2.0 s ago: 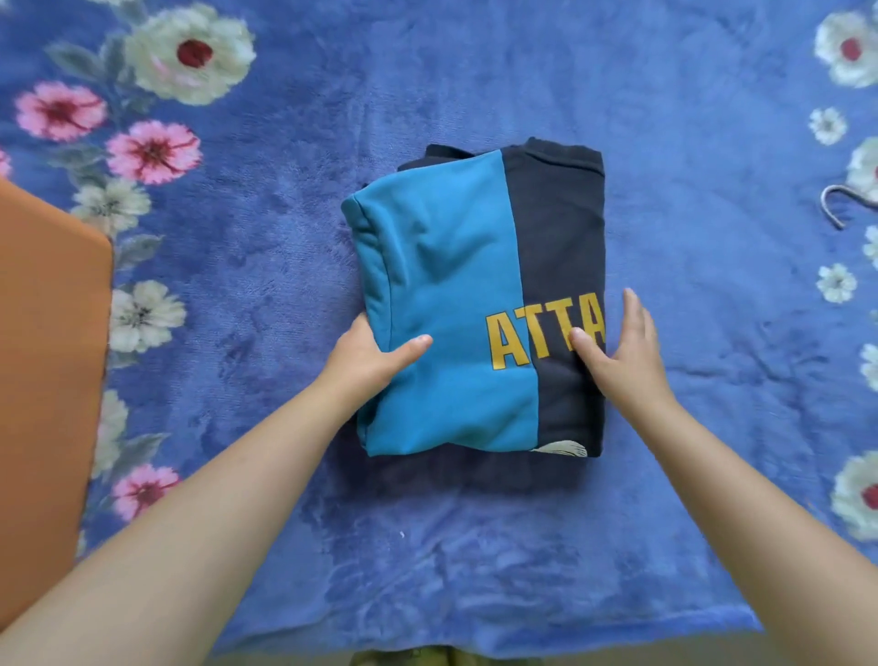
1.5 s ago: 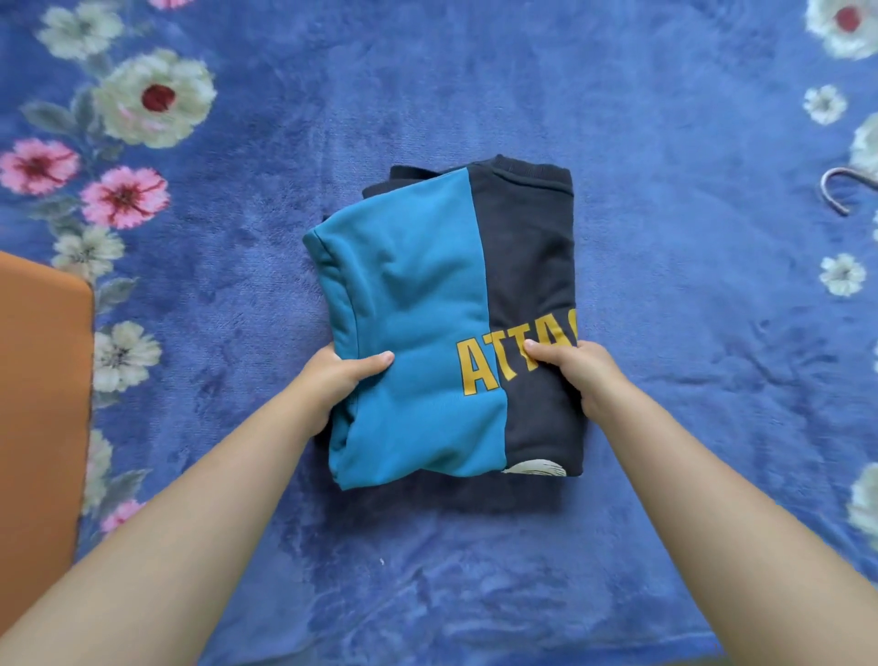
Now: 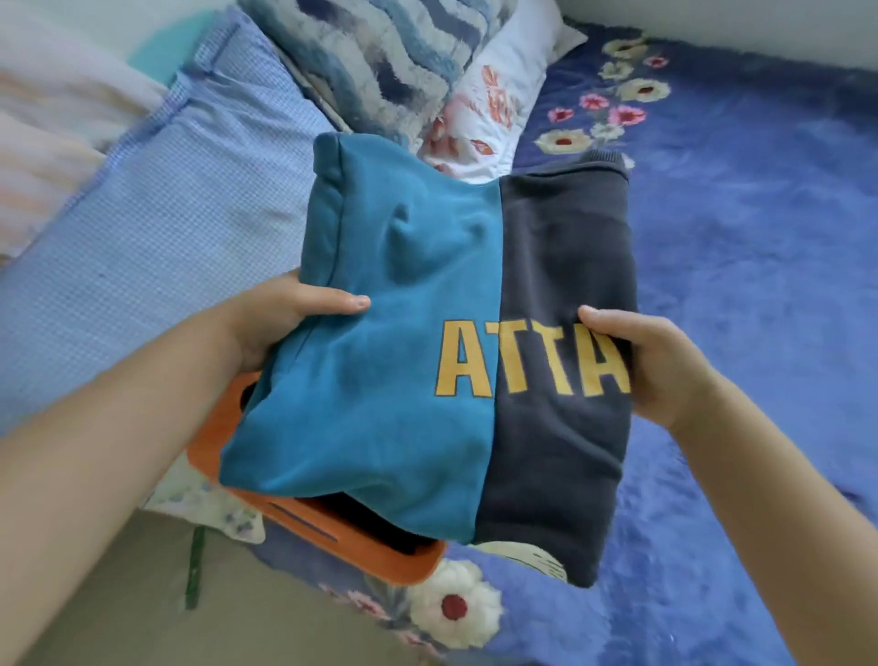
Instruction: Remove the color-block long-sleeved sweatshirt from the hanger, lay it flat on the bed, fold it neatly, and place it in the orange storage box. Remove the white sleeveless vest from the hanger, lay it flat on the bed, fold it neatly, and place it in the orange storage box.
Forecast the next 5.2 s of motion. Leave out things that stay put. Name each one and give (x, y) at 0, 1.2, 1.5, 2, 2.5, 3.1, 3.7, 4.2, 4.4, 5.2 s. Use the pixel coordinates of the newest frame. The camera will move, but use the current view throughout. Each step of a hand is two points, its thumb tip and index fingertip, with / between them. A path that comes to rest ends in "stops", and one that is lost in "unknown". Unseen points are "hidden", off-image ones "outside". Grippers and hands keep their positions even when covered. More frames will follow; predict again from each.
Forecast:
teal and black sweatshirt: (453, 350) (375, 393) (372, 387) (387, 382) (389, 378) (392, 403) hidden hidden hidden hidden
left hand: (377, 340)/(401, 304) (362, 361)/(350, 312) (375, 368)/(360, 319) (383, 360)/(376, 341) (382, 359)/(375, 339) (446, 323)/(425, 318) unknown
right hand: (570, 313)/(546, 323) (424, 386)/(443, 336) (419, 334)/(438, 300) (421, 344)/(446, 319) (424, 340)/(441, 311) (574, 339)/(560, 304) unknown

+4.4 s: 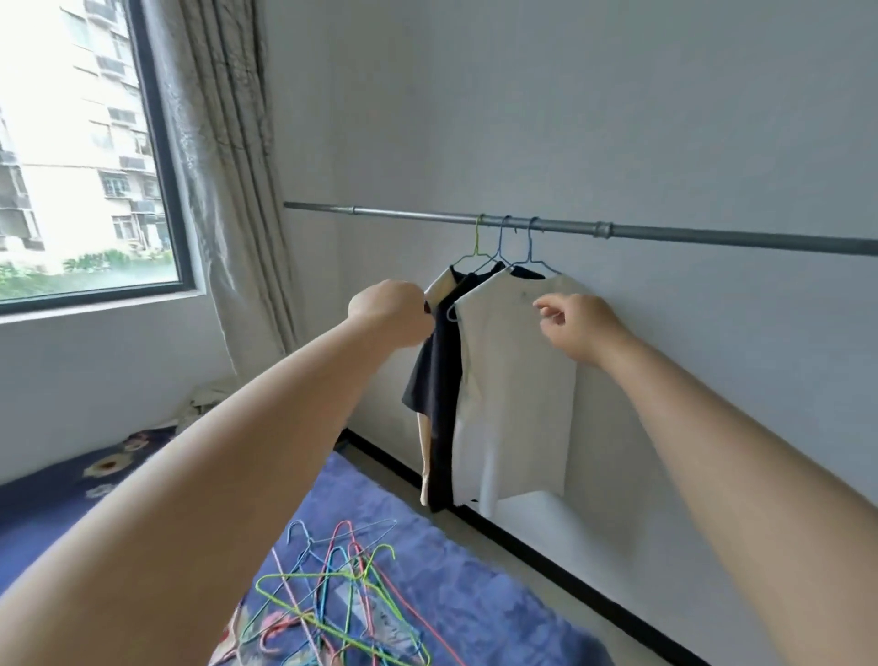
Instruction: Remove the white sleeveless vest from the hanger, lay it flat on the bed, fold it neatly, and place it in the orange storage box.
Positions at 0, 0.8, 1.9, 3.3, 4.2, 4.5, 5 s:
white sleeveless vest: (514, 384) (515, 377) (482, 356) (256, 448) (294, 427) (217, 488) (166, 498)
blue wire hanger: (530, 264) (554, 250) (547, 226) (361, 225) (334, 256) (341, 261) (392, 354)
left hand: (414, 311)/(409, 321) (508, 267)/(501, 274) (509, 228)/(500, 236) (189, 227)/(188, 265) (233, 236)/(249, 252) (171, 275)/(176, 303) (225, 304)/(230, 323)
right hand: (544, 317)/(530, 302) (574, 257)/(564, 257) (533, 214)/(547, 234) (327, 237)/(329, 234) (347, 225)/(352, 239) (375, 230)/(369, 238) (392, 333)/(382, 336)

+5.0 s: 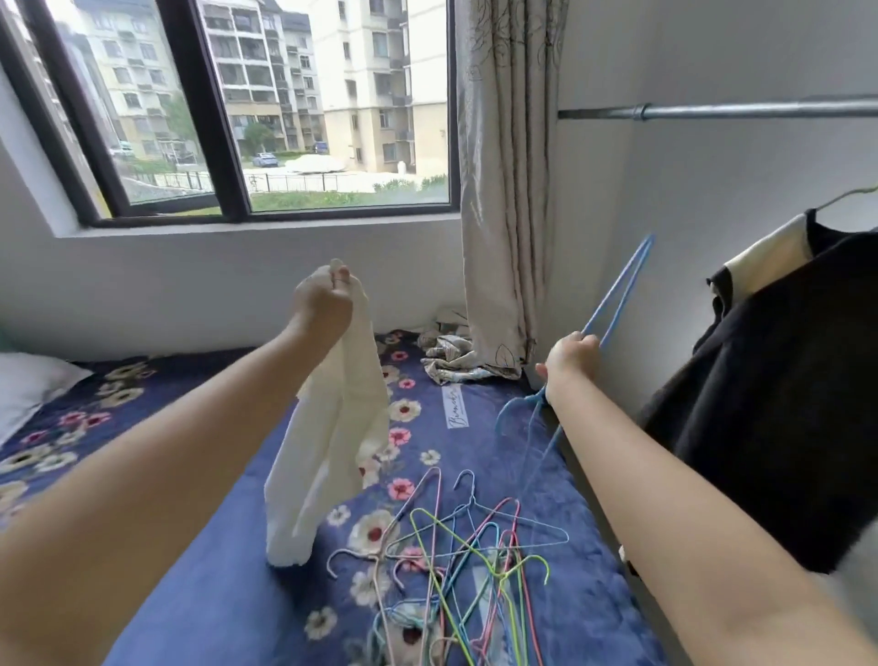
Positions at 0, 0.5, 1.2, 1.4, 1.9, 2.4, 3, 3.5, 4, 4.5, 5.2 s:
white sleeveless vest: (329, 426) (386, 498) (241, 442) (206, 432) (324, 409) (337, 443) outside outside outside outside outside
blue wire hanger: (583, 364) (533, 557) (457, 584) (457, 584) (457, 584) (457, 584) (457, 584) (457, 584) (457, 584) (457, 584) hidden
left hand: (334, 257)/(349, 281) (363, 400)/(372, 422) (176, 223)/(204, 258) (74, 131)/(119, 166) (64, 229)/(110, 209) (68, 244)/(73, 239) outside outside outside outside outside
right hand: (585, 335)/(570, 335) (514, 529)/(521, 519) (299, 434)/(321, 371) (280, 394)/(268, 381) (429, 178)/(418, 178) (434, 178)/(412, 196) (55, 315)/(46, 373) outside outside outside (36, 429)/(70, 427)

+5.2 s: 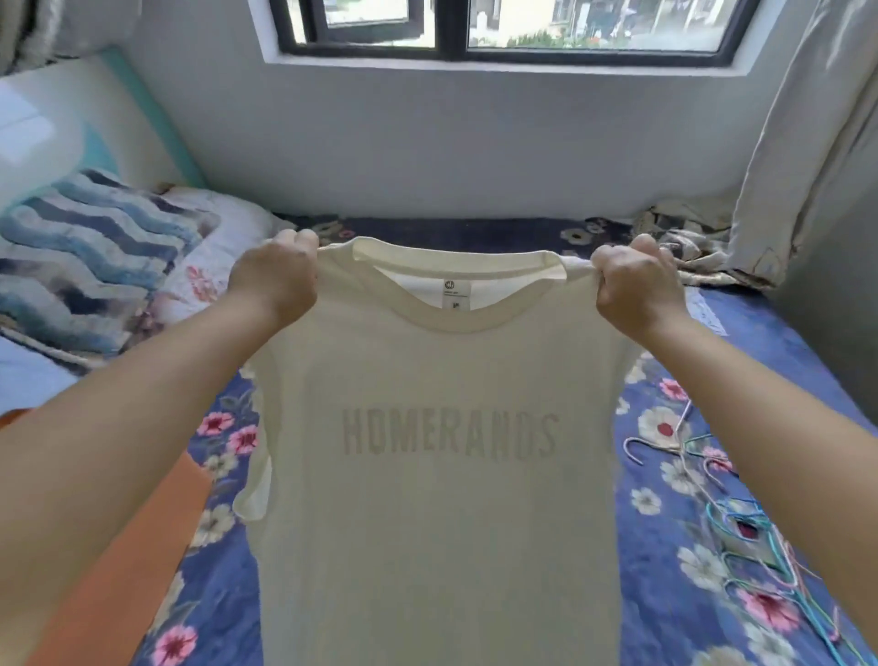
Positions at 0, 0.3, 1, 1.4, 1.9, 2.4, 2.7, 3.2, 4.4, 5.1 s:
white sleeveless vest: (442, 494) (434, 454) (441, 431) (448, 457) (443, 477) (445, 498) (448, 501) (448, 505) (436, 511) (431, 508)
left hand: (290, 256)/(294, 251) (338, 323)/(345, 323) (386, 347)/(386, 326) (417, 394)/(410, 378) (428, 445)/(419, 421) (432, 550)/(415, 522) outside/(398, 605) (326, 658)/(338, 651) outside outside
right hand: (613, 271)/(605, 275) (545, 324)/(544, 329) (496, 351)/(504, 331) (489, 389)/(494, 375) (545, 419)/(558, 424) (531, 536)/(541, 516) outside/(504, 610) (559, 665)/(546, 659) outside outside

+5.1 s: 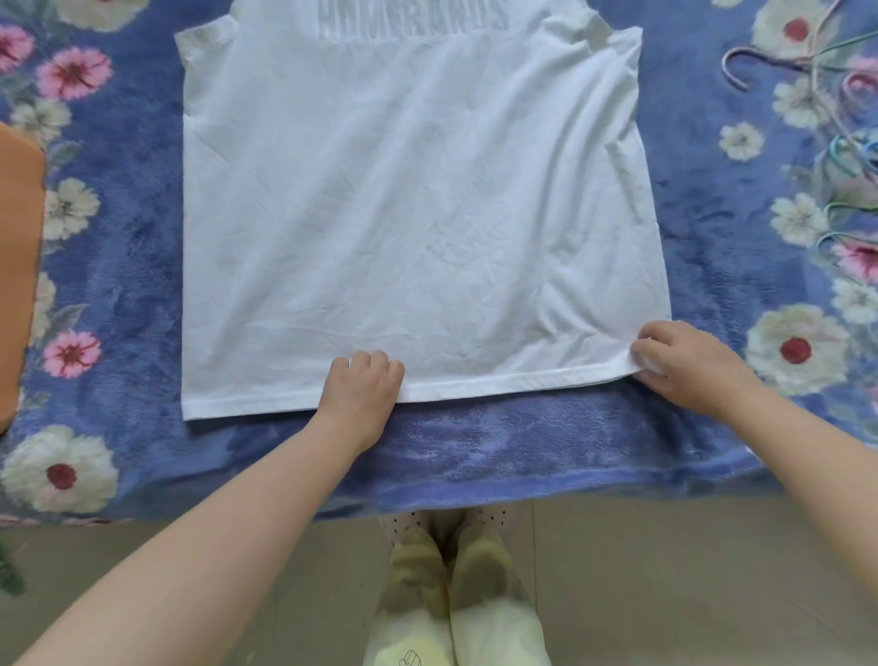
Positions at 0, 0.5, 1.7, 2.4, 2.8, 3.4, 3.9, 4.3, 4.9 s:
white sleeveless vest: (418, 172) (424, 161) (441, 224) (433, 249) (438, 199) (430, 165) (427, 158) (422, 157) (418, 157)
left hand: (350, 420)/(374, 394) (378, 381)/(389, 363) (264, 403)/(297, 415) (167, 231)/(192, 244) (180, 93)/(188, 83) outside (301, 21)/outside (402, 85)/(378, 54) (510, 213)/(498, 184)
right hand: (645, 387)/(649, 362) (707, 389)/(677, 371) (663, 383)/(667, 409) (677, 247)/(667, 259) (682, 83)/(670, 84) outside/(623, 2) (566, 18)/outside (537, 49)/(553, 29) (631, 181)/(653, 212)

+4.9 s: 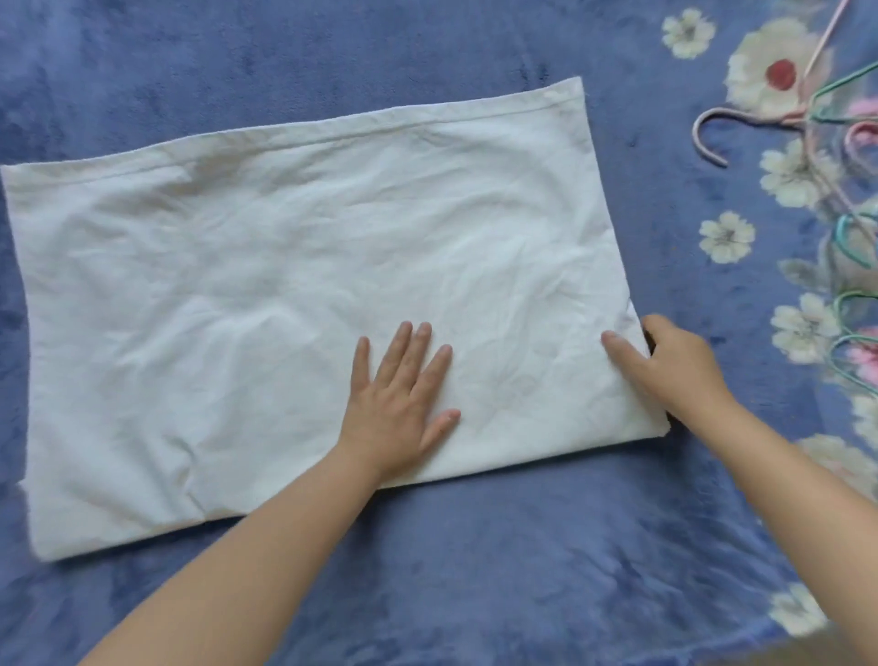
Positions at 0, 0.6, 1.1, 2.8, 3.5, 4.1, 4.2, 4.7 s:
white sleeveless vest: (336, 316) (352, 326) (454, 316) (219, 336) (165, 340) (160, 346) (160, 346) (176, 338)
left hand: (456, 390)/(438, 340) (455, 419)/(456, 373) (581, 202)/(642, 166) (74, 226)/(123, 212) outside/(45, 285) (23, 405)/(94, 382) (25, 391)/(108, 369) (122, 411)/(146, 386)
right hand: (601, 331)/(633, 352) (609, 386)/(626, 398) (613, 403)/(619, 417) (113, 542)/(107, 552) (75, 570)/(72, 527) (363, 392)/(305, 356) (366, 377)/(304, 340) (324, 375)/(271, 369)

